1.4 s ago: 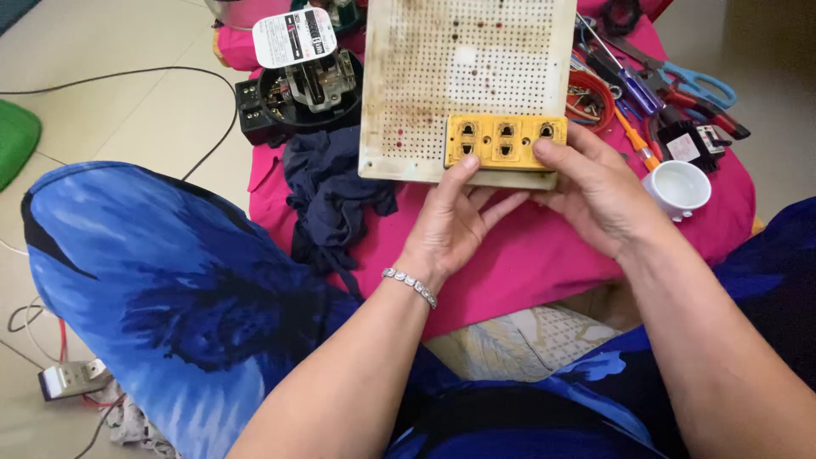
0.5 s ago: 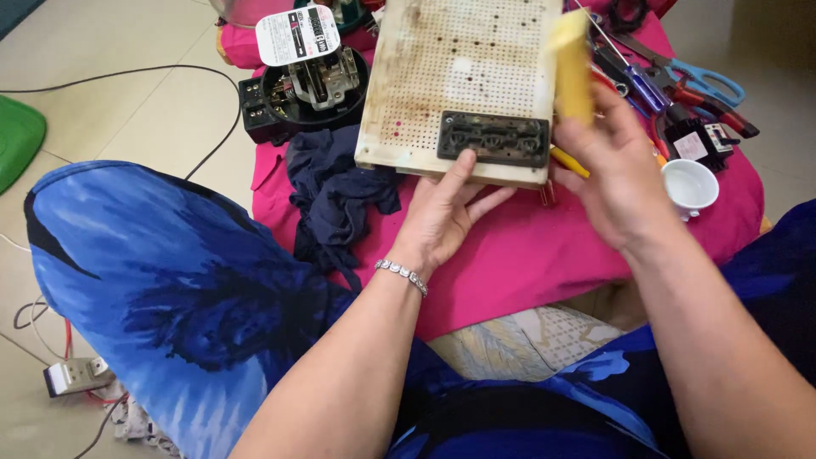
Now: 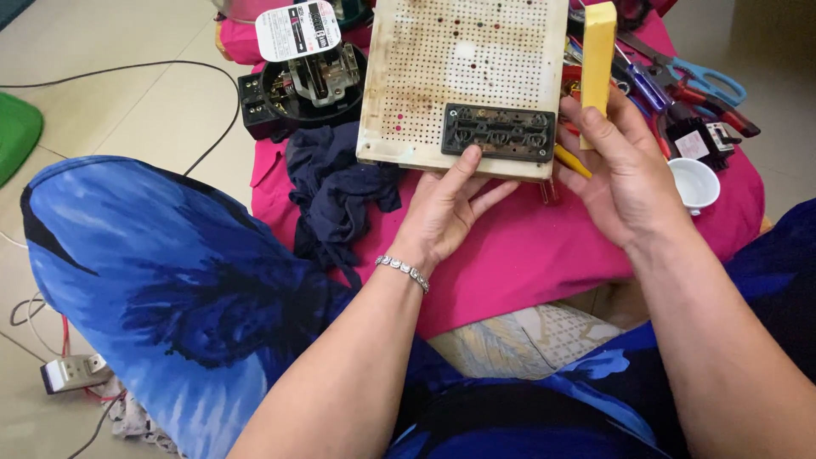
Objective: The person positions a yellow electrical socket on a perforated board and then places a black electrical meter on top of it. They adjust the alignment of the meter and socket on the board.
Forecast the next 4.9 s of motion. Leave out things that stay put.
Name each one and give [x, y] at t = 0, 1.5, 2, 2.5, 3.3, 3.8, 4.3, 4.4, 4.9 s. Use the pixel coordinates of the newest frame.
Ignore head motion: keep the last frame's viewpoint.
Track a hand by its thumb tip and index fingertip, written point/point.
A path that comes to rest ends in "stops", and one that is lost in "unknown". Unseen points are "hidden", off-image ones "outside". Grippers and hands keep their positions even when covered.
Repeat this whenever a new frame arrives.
yellow socket cover: [597, 70] [514, 137] [514, 139] [504, 151] [504, 141] [507, 135] [513, 128] [504, 131] [516, 128]
left hand: [472, 154]/[483, 137] [485, 182]/[488, 151] [487, 182]/[486, 146] [476, 186]/[485, 158] [475, 179]/[483, 154] [479, 176]/[483, 150] [472, 155]/[486, 137] [465, 150]/[477, 136] [482, 164]/[487, 139]
right hand: [591, 116]/[589, 82] [521, 173]/[540, 111] [520, 176]/[541, 114] [533, 161]/[541, 91] [519, 184]/[540, 114] [521, 181]/[542, 106] [525, 175]/[546, 105] [521, 177]/[537, 109] [536, 174]/[546, 102]

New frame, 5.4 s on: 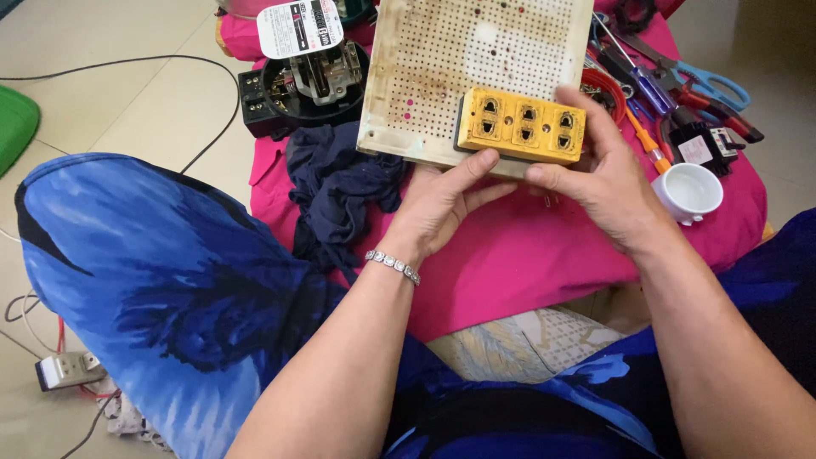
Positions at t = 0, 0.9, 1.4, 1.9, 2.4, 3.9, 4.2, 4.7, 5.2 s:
perforated cream board: [477, 69] [480, 55] [456, 59] [465, 57] [467, 55] [459, 72] stops
yellow socket cover: [527, 125] [510, 135] [492, 131] [494, 139] stops
left hand: [487, 161]/[483, 125] [467, 145]/[453, 123] [461, 131]/[432, 138] [496, 151]/[465, 149] [499, 149]/[464, 147] [468, 141]/[447, 146] [470, 146]/[452, 144] stops
right hand: [534, 181]/[558, 91] [541, 147]/[542, 94] [517, 152]/[523, 110] [521, 158]/[526, 112] [521, 160]/[524, 116] stops

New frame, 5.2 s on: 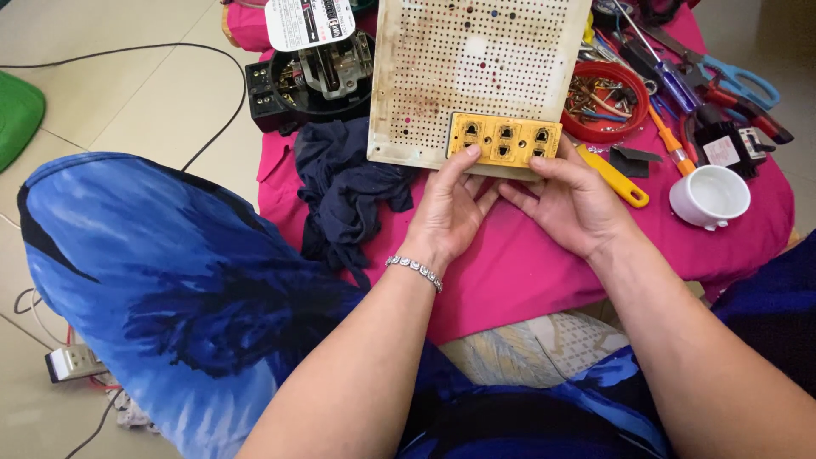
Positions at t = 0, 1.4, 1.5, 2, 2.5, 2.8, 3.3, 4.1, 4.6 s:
right hand: [531, 163]/[535, 118] [573, 99]/[572, 89] [571, 101]/[571, 93] [572, 107]/[573, 99] [573, 110]/[579, 107] [575, 114]/[575, 103] [564, 118]/[573, 106] [595, 96]/[594, 94] [613, 83]/[604, 77]

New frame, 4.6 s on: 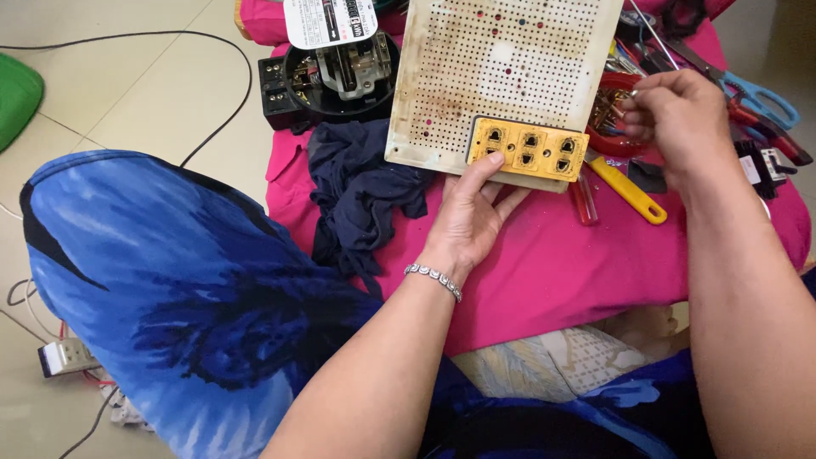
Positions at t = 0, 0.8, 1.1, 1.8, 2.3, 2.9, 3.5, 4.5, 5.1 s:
perforated cream board: [501, 70] [506, 74] [522, 83] [516, 81] [506, 72] [523, 91] [585, 109] [505, 179] [488, 165]
yellow socket cover: [528, 149] [527, 151] [526, 164] [519, 162] [514, 146] [543, 159] [612, 165] [549, 242] [541, 231]
dark navy cloth: [357, 190] [357, 190] [357, 190] [357, 190] [357, 190] [357, 190] [372, 174] [320, 191] [320, 191]
small metal screw: [631, 93] [607, 129] [628, 112] hidden hidden hidden hidden hidden hidden
left hand: [496, 164]/[494, 141] [495, 162]/[501, 147] [496, 168]/[502, 158] [502, 152]/[467, 149] [486, 138]/[452, 131] [512, 164]/[491, 144] [446, 169]/[424, 111] [427, 176]/[408, 177] [403, 161]/[411, 171]
right hand: [647, 95]/[638, 88] [627, 140]/[618, 131] [641, 129]/[641, 118] [555, 163]/[603, 102] [561, 187]/[565, 184] [694, 90]/[591, 107] [675, 127]/[652, 127] [582, 155]/[569, 162] [618, 96]/[567, 97]

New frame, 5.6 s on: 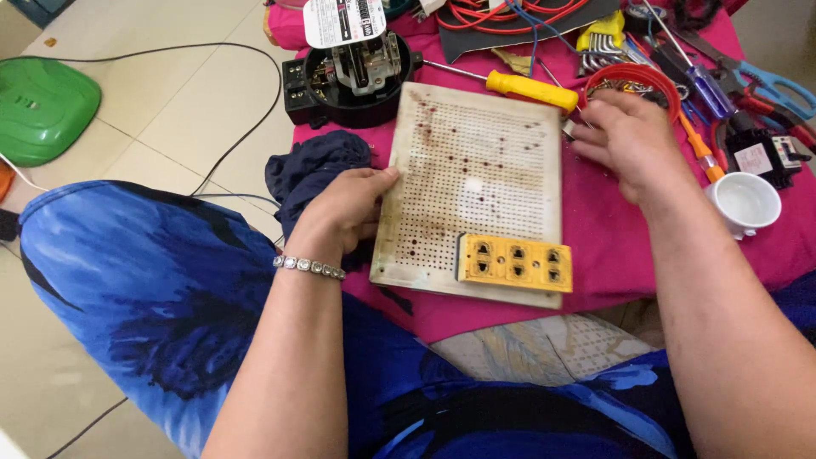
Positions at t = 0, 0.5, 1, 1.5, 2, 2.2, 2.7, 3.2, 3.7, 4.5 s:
yellow socket cover: [515, 263] [519, 255] [518, 258] [522, 261] [524, 262] [537, 247] [529, 241] [530, 253] stops
yellow and red screwdriver: [513, 85] [513, 85] [513, 85] [513, 85] [513, 85] [513, 85] [460, 75] [526, 89] [656, 110] [624, 158]
left hand: [392, 170]/[403, 185] [395, 174]/[406, 186] [396, 179]/[406, 193] [398, 182]/[390, 208] [401, 190]/[391, 199] [403, 186]/[391, 186] [405, 180]/[391, 181] [406, 188]/[397, 203] [408, 177]/[396, 172] [387, 168]/[388, 167]
right hand: [592, 107]/[591, 97] [568, 108]/[574, 105] [603, 106]/[623, 111] [704, 121]/[711, 119] [535, 190]/[561, 179] [536, 179]/[558, 162] [537, 86]/[542, 51] [582, 113]/[593, 78] [664, 145]/[694, 156] [535, 154]/[539, 144]

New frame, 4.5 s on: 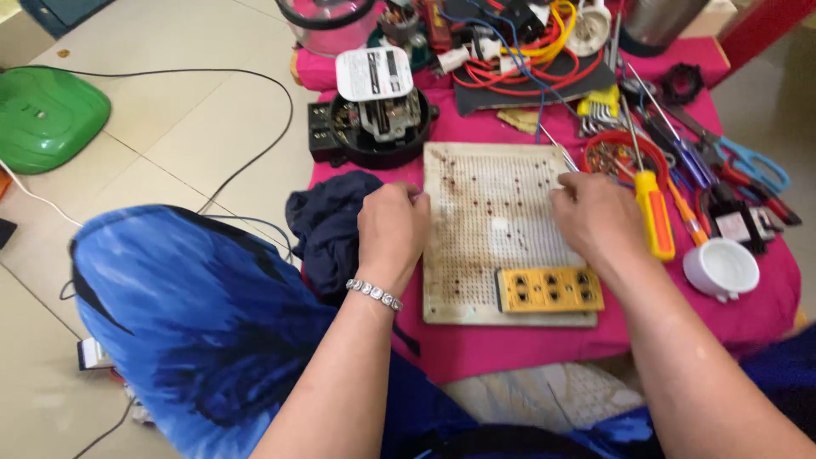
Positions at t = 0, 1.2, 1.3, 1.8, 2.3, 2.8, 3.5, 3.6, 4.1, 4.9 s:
black electric meter: [377, 112] [399, 81] [424, 77] [526, 143] [534, 151] [548, 157] [512, 129] [520, 134] [519, 165] [530, 172]
left hand: [421, 200]/[419, 198] [325, 114]/[329, 114] [351, 115]/[354, 113] [435, 163]/[436, 154] [445, 171]/[449, 180] [494, 197]/[474, 181] [490, 200]/[462, 166] [496, 200]/[475, 177] [447, 163]/[452, 191] [458, 178]/[457, 175]
right hand: [560, 199]/[561, 189] [473, 83]/[478, 91] [503, 77]/[505, 94] [586, 150]/[588, 155] [599, 146]/[591, 150] [607, 116]/[600, 115] [565, 145]/[557, 141] [573, 145]/[560, 146] [569, 171]/[558, 162] [583, 175]/[578, 167]

